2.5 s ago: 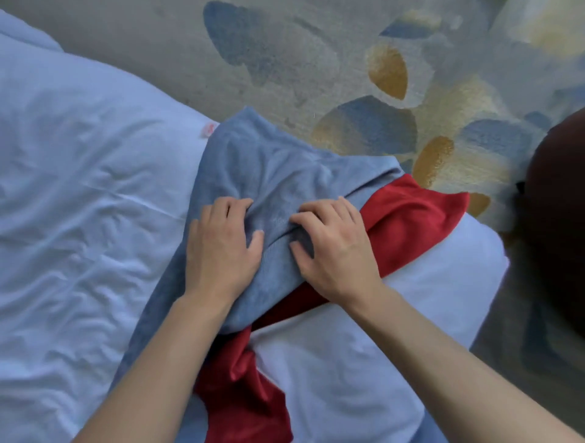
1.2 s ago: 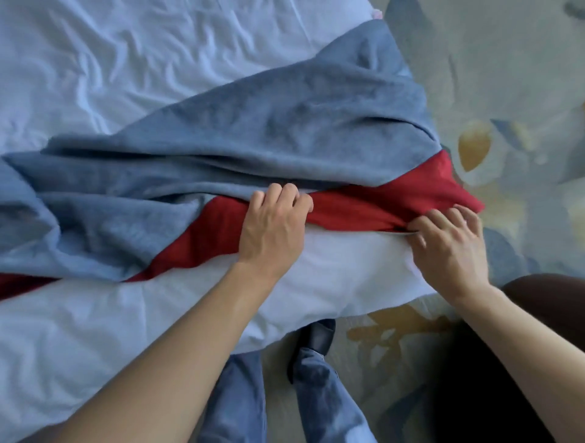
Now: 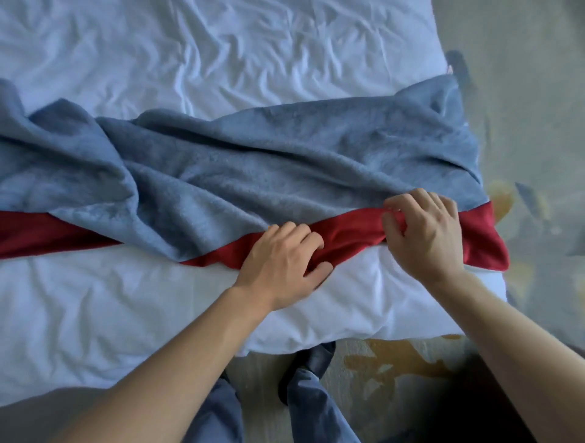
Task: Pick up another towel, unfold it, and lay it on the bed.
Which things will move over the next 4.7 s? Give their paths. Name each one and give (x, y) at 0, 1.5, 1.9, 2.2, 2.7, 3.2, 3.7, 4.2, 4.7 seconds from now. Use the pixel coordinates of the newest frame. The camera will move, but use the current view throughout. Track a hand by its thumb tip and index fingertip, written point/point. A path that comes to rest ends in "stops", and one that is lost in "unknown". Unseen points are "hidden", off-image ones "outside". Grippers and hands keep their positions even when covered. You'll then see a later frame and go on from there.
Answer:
blue towel (bed runner) with red border: (128, 183) (168, 144) (171, 125) (156, 136) (136, 167) (123, 158) (115, 133) (54, 131) outside
left hand: (326, 261)/(315, 249) (357, 105)/(354, 102) (337, 82)/(331, 78) (279, 77)/(267, 74) (152, 100)/(141, 97) (63, 102)/(60, 98) (33, 76)/(35, 72) outside outside
right hand: (394, 209)/(392, 209) (382, 112)/(384, 115) (356, 80)/(354, 78) (342, 76)/(348, 70) (245, 76)/(247, 76) (122, 86)/(131, 83) (69, 78)/(71, 75) outside outside

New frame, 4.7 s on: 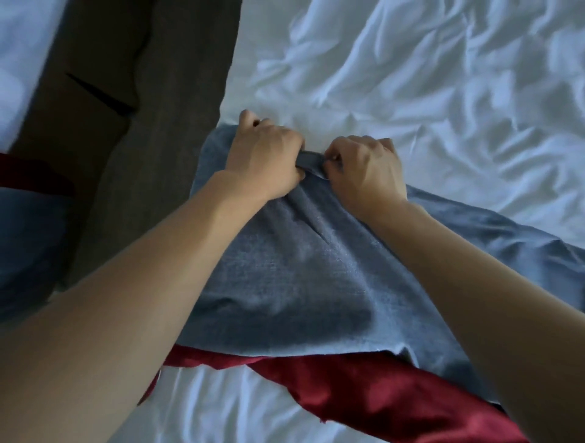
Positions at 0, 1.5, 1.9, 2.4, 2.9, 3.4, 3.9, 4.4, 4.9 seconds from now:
blue towel (bed runner) with red border: (539, 320) outside outside outside outside outside outside outside (292, 416)
left hand: (306, 160)/(296, 155) (328, 405)/(320, 394) (217, 398)/(232, 396) (180, 411)/(189, 411) (177, 387)/(171, 377) (172, 360)/(167, 355) (166, 374)/(164, 358) (142, 351)/(142, 339) (107, 349)/(101, 345)
right hand: (334, 157)/(332, 159) (354, 408)/(350, 409) (300, 425)/(297, 417) (252, 436)/(245, 435) (203, 405)/(203, 395) (188, 375)/(191, 359) (178, 380)/(174, 362) (200, 357)/(186, 357) (159, 367)/(154, 355)

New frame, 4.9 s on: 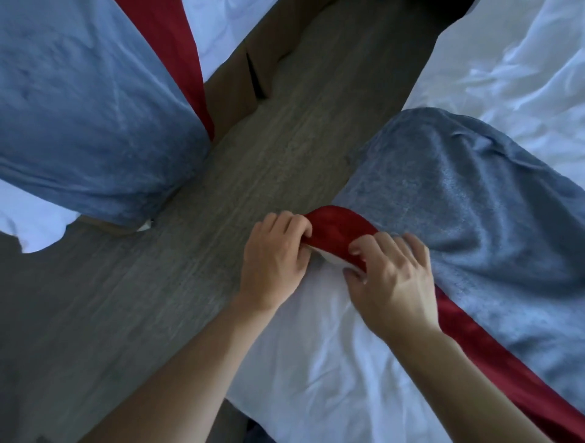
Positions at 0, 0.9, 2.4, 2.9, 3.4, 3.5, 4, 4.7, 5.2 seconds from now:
blue towel (bed runner) with red border: (558, 306) outside (504, 293) (511, 291) (554, 325) (560, 331) outside outside (565, 353)
left hand: (299, 246)/(305, 238) (389, 342)/(406, 333) outside outside outside outside outside outside outside
right hand: (358, 269)/(361, 255) (448, 389)/(456, 361) outside outside outside outside outside outside outside

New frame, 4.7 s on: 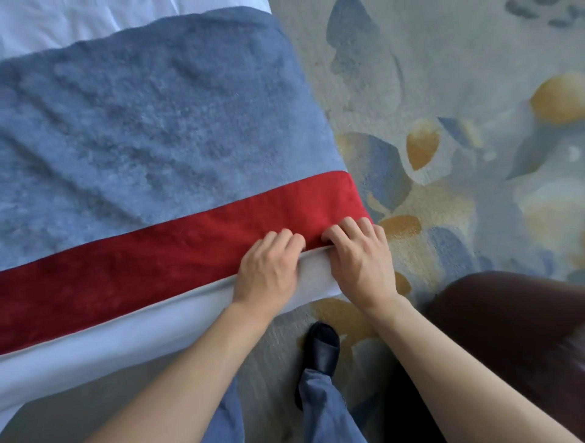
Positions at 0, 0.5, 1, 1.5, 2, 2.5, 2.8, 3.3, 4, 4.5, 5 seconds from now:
blue towel (bed runner) with red border: (27, 201) outside outside outside outside outside outside outside outside outside outside
left hand: (288, 259)/(294, 257) (159, 167)/(153, 164) (101, 39)/(104, 30) (180, 17)/(174, 29) outside/(185, 5) (107, 18)/(100, 29) outside outside outside outside outside
right hand: (341, 244)/(332, 242) (214, 164)/(205, 149) (174, 30)/(164, 8) (197, 15)/(196, 22) (212, 5)/(214, 9) (121, 16)/(130, 20) (29, 55)/(37, 61) outside outside outside outside

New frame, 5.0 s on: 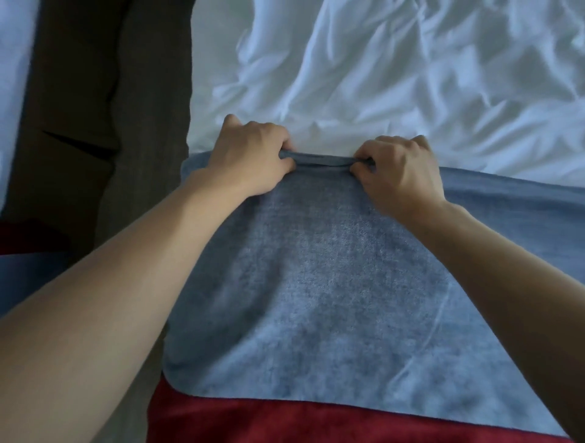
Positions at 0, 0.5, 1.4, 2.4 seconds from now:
blue towel (bed runner) with red border: (530, 329) (549, 326) outside outside
left hand: (297, 150)/(292, 150) (284, 153)/(274, 155) (433, 315)/(416, 267) (555, 324)/(547, 276)
right hand: (359, 158)/(359, 161) (353, 161)/(356, 148) outside outside

